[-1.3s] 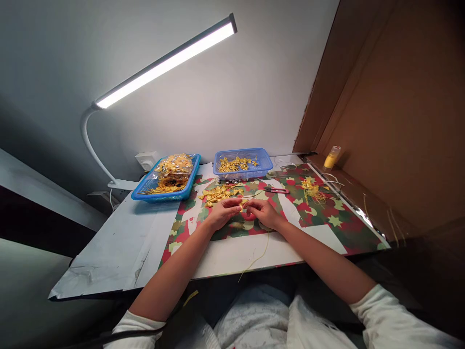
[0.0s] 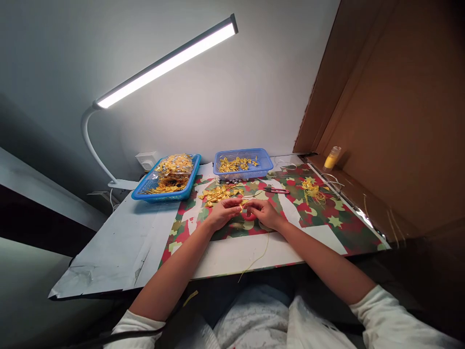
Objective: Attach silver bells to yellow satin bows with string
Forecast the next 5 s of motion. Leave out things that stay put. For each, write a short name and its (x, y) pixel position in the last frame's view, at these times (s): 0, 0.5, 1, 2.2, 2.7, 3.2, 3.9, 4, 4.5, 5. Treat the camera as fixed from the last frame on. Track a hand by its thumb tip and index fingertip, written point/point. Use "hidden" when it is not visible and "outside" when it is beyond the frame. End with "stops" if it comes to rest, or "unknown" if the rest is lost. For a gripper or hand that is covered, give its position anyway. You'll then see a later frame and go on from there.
long yellow string: (267, 239) (267, 239) (267, 239) (267, 238) (268, 236) (269, 236) (297, 174) (317, 164) (343, 177) (306, 172)
left hand: (241, 209)/(240, 202) (241, 209)/(240, 202) (242, 211)/(241, 202) (242, 205)/(241, 200) (245, 209)/(244, 198) (248, 213)/(249, 204) (249, 217)/(250, 208) (249, 218)/(250, 208) (249, 218)/(251, 208) (241, 204)/(243, 200)
right hand: (246, 209)/(243, 210) (247, 208)/(243, 210) (247, 208)/(242, 212) (246, 206)/(244, 209) (251, 200)/(249, 200) (245, 207)/(242, 208) (313, 155)/(317, 158) (341, 139)/(350, 145) (360, 124)/(371, 130) (318, 131)/(318, 136)

